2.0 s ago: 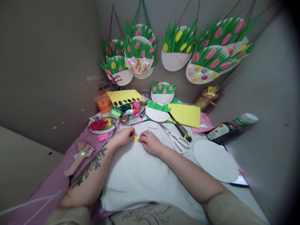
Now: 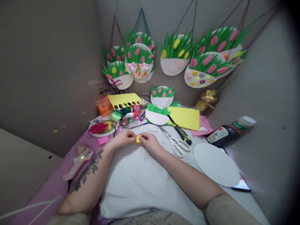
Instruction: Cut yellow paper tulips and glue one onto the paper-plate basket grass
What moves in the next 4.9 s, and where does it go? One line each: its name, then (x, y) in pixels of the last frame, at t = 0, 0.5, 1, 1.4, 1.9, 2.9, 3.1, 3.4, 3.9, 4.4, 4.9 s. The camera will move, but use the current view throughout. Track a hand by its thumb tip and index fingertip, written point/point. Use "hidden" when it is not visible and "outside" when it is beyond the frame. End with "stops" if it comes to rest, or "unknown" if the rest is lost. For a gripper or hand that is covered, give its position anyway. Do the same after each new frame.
small yellow paper tulip cutout: (138, 137) (134, 134) (137, 136) (141, 133) (144, 137) (146, 133) stops
left hand: (135, 140)/(136, 142) (130, 136)/(131, 138) (135, 138)/(133, 140) (140, 135)/(138, 138) (142, 137)/(143, 138) (145, 135)/(143, 136) (144, 135)/(143, 136) (145, 136)/(142, 138) (144, 133)/(140, 136) (145, 135)/(143, 136) (146, 134)/(142, 136)
right hand: (139, 138)/(137, 139) (138, 138)/(137, 135) (139, 137)/(141, 140) (142, 134)/(142, 139) (147, 137)/(145, 136) (148, 135)/(147, 134) (147, 135)/(147, 134) (147, 135)/(148, 136) (148, 133)/(147, 132) (149, 133)/(147, 135) (149, 133)/(149, 136)

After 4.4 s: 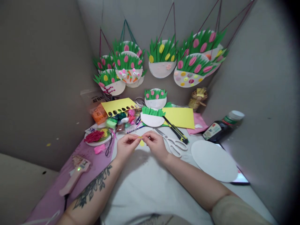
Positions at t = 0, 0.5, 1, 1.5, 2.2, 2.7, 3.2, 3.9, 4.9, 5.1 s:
small yellow paper tulip cutout: (141, 137) (142, 138) (142, 136) (142, 138) (142, 137) hidden hidden hidden (147, 115) (147, 115)
left hand: (140, 139)/(138, 140) (141, 138)/(138, 141) (141, 139)/(139, 140) (141, 139)/(138, 141) (141, 138)/(141, 138) (140, 139)/(138, 143) (138, 138)/(137, 141) (158, 124)/(157, 127) (149, 115)/(148, 118) (150, 115)/(147, 117)
right hand: (143, 137)/(142, 139) (144, 137)/(144, 140) (144, 137)/(144, 137) (145, 137)/(145, 139) (144, 136)/(145, 139) (146, 134)/(147, 138) (146, 133)/(148, 137) (165, 123)/(165, 127) (177, 148)/(177, 145) (177, 148)/(180, 149)

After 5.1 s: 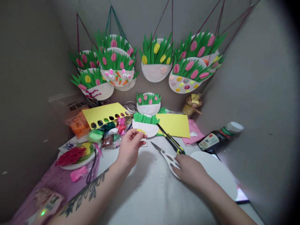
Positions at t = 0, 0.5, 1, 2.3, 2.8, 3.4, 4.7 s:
white-handled scissors: (168, 158) (157, 151) (151, 156) (152, 155) (153, 154) (155, 155) (156, 155)
left hand: (144, 132)/(141, 134) (142, 131)/(140, 130) (139, 131)/(136, 130) (139, 131)/(136, 131) (139, 131)/(135, 130) (139, 130)/(135, 130) (141, 132)/(141, 136)
right hand: (175, 166)/(178, 166) (155, 167)/(155, 161) (151, 173)/(150, 166) (153, 169)/(153, 164) (154, 170)/(156, 164) (157, 170)/(158, 163) (157, 171)/(156, 165)

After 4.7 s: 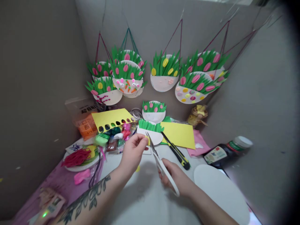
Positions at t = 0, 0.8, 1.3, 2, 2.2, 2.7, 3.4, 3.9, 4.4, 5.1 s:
small yellow paper tulip cutout: (148, 141) (148, 142) (148, 141) (147, 143) (147, 144) (145, 147) stops
left hand: (148, 138)/(147, 143) (148, 138)/(148, 142) (148, 138)/(148, 142) (148, 139)/(147, 144) (147, 140)/(146, 145) (145, 144)/(144, 150) (146, 145)/(144, 151) (145, 146)/(143, 151) stops
right hand: (161, 180)/(161, 174) (162, 181)/(160, 174) (164, 180)/(162, 174) (169, 180)/(168, 174) (170, 180)/(169, 174) (172, 182)/(171, 174) (173, 184)/(169, 177) stops

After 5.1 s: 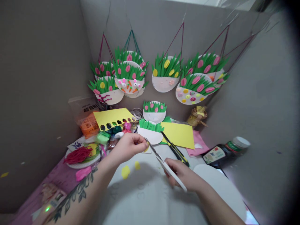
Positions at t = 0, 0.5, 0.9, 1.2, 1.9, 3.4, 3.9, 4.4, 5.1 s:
white-handled scissors: (165, 164) (165, 164) (166, 166) (167, 165) (169, 163) stops
small yellow paper tulip cutout: (147, 147) (146, 148) (145, 150) (142, 152) (143, 147) (138, 167) stops
left hand: (148, 145)/(145, 151) (147, 147)/(145, 152) (146, 149)/(144, 153) (143, 150)/(141, 154) (144, 149)/(138, 149) (132, 175)/(134, 177) (130, 174)/(136, 173) (131, 174)/(136, 172) (133, 173)/(137, 173)
right hand: (172, 182)/(168, 175) (173, 183)/(169, 175) (172, 183)/(170, 175) (170, 179)/(172, 172) (175, 171)/(176, 170) (137, 163)/(138, 165) (136, 164)/(137, 164) (137, 163)/(137, 164) (141, 160)/(136, 162)

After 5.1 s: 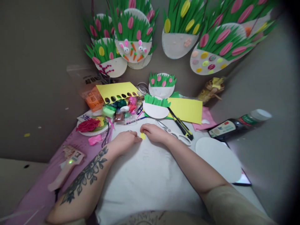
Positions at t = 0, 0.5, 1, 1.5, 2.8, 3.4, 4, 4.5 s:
left hand: (138, 141)/(142, 142) (137, 141)/(141, 142) (139, 142)/(140, 142) (138, 142)/(139, 142) (137, 142)/(140, 142) (134, 139)/(139, 140) (128, 144)/(132, 139) (129, 140)/(129, 138)
right hand: (145, 131)/(140, 132) (146, 133)/(141, 135) (147, 139)/(140, 135) (147, 139)/(140, 136) (147, 139)/(140, 137) (146, 141)/(142, 139) stops

